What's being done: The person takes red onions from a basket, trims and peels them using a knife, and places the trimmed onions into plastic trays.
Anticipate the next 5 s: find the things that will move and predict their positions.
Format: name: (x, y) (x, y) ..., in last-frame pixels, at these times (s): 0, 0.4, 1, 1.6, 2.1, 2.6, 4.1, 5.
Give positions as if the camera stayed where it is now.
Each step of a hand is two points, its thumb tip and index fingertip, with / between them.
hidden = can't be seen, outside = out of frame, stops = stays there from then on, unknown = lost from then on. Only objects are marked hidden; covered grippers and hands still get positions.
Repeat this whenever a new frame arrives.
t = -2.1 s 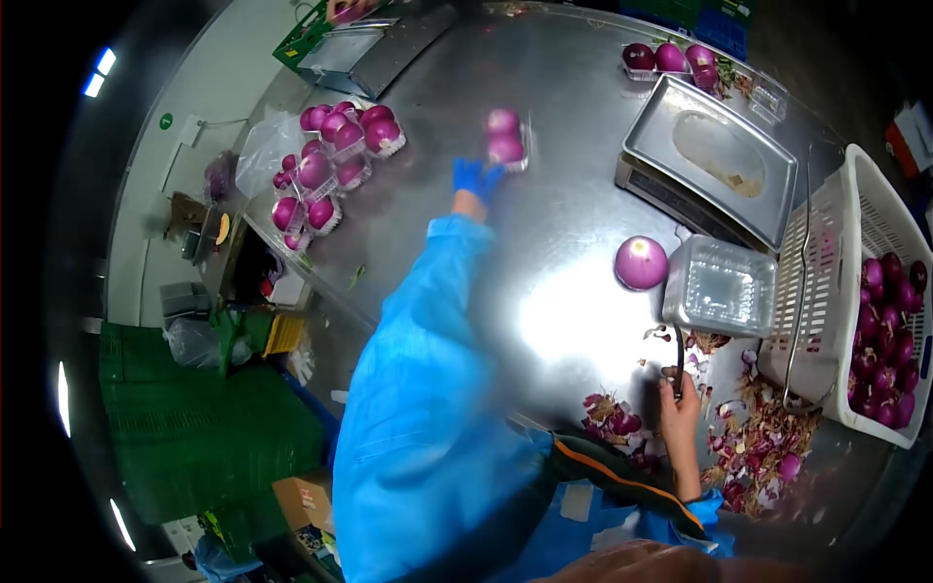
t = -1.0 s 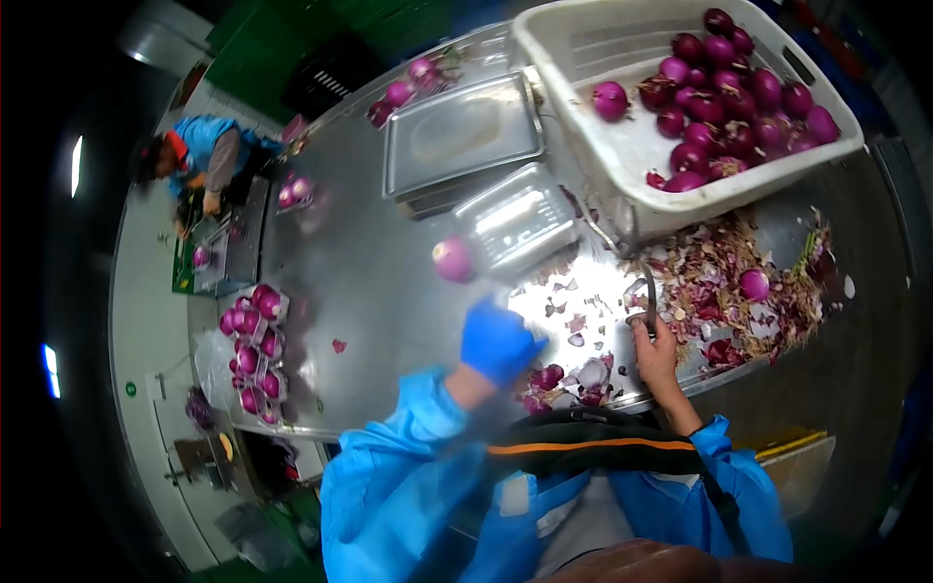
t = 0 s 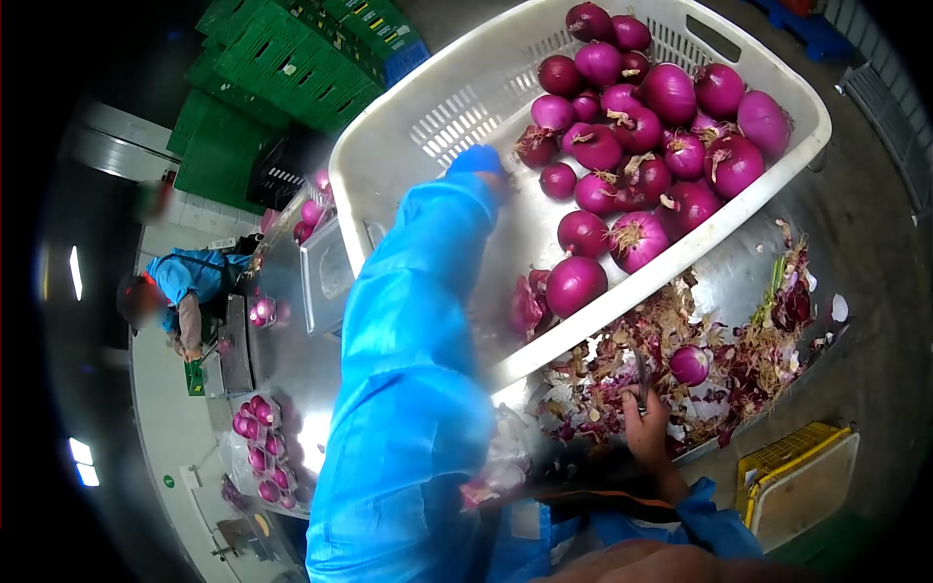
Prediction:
curved knife: (641, 382) (659, 377) (606, 449) (625, 457) (655, 428) (648, 424) (655, 425) (589, 471)
red onion: (503, 162) (530, 143) (586, 438) (577, 445) (584, 432) (606, 419) (571, 417) (559, 408)
left hand: (500, 187)/(488, 165) (542, 170)/(533, 126) (589, 506)/(592, 389) (585, 511)/(589, 428) (587, 487)/(589, 414) (595, 458)/(614, 405) (587, 486)/(573, 412) (584, 490)/(554, 410)
right hand: (627, 394)/(624, 392) (644, 389)/(639, 381) (652, 454)/(657, 434) (648, 459)/(655, 444) (622, 471)/(638, 437) (632, 464)/(640, 422) (632, 436)/(651, 427) (594, 478)/(608, 469)

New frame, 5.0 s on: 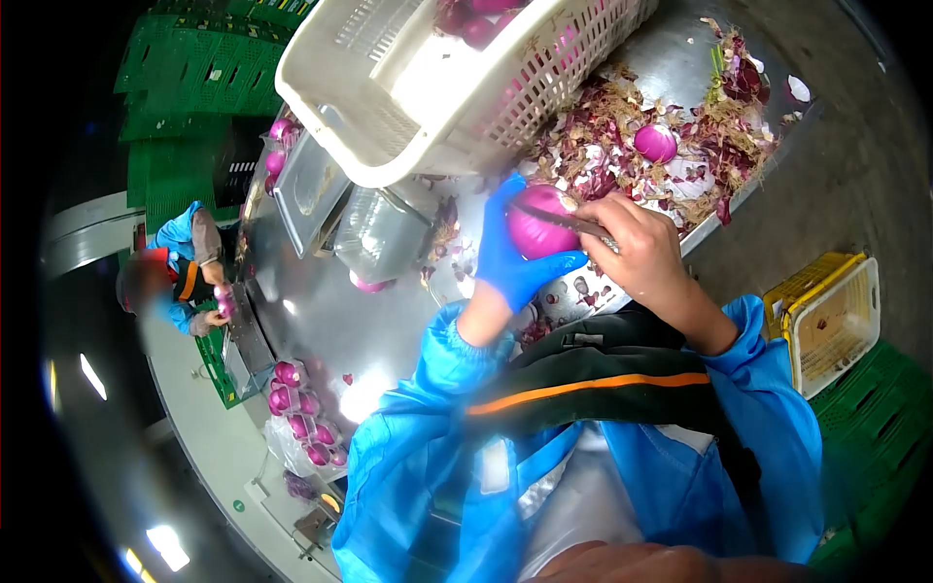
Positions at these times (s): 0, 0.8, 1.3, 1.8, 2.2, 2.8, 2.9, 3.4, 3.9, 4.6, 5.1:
curved knife: (571, 224) (585, 213) (591, 208) (601, 197) (633, 144) (630, 146) (643, 151) (616, 175) (569, 218) (605, 218) (603, 240)
red onion: (544, 223) (478, 337) (474, 301) stops
red onion: hidden (540, 41) (540, 41) (540, 41) outside (555, 218) (543, 224) (572, 201) (554, 227) (563, 231) (568, 269)
left hand: (580, 260)/(519, 185) (435, 302)/(446, 291) (505, 33)/(486, 46) (515, 54)/(499, 57) (391, 1)/outside (554, 270)/(554, 142) (550, 273)/(549, 138) (583, 254)/(538, 141) (569, 261)/(541, 175) (581, 260)/(534, 180) (559, 290)/(526, 237)
right hand: (581, 233)/(590, 215) (575, 228)/(576, 200) (580, 215)/(581, 200) (594, 202)/(596, 192) (613, 152)/(611, 144) (648, 172)/(640, 140) (658, 180)/(652, 146) (627, 183)/(592, 203) (612, 216)/(604, 195) (591, 264)/(600, 252) (585, 264)/(577, 244)

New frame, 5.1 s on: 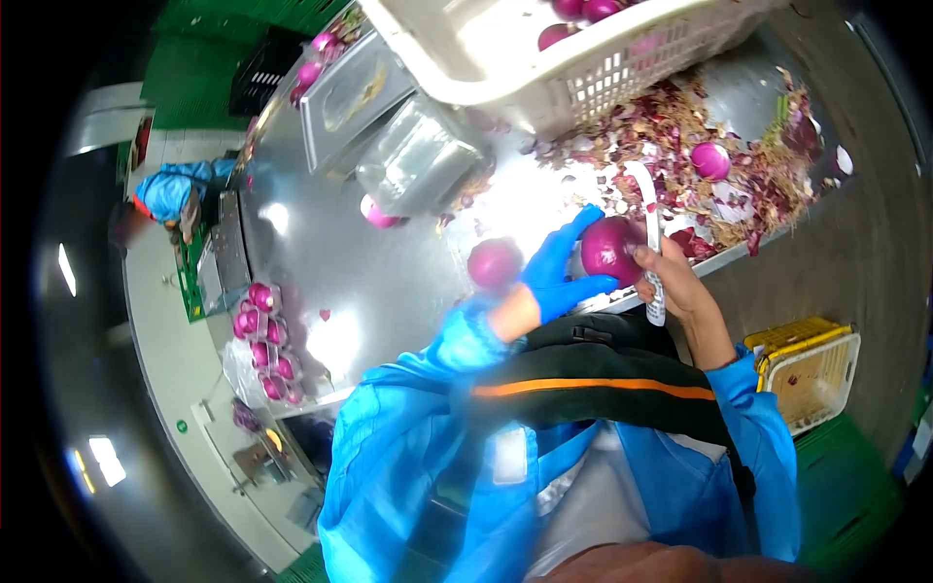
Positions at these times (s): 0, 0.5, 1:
curved knife: (652, 233) (552, 242) (481, 243)
clear plastic tray: (510, 262) (509, 262) (440, 284)
red onion: (494, 264) (494, 264) (409, 301)
red onion: (612, 251) (526, 250) (439, 265)
left hand: (599, 269)/(579, 207) (468, 237)/(473, 221) (400, 290)/(406, 276)
right hand: (632, 250)/(621, 231) (538, 253)/(556, 220) (488, 270)/(489, 255)

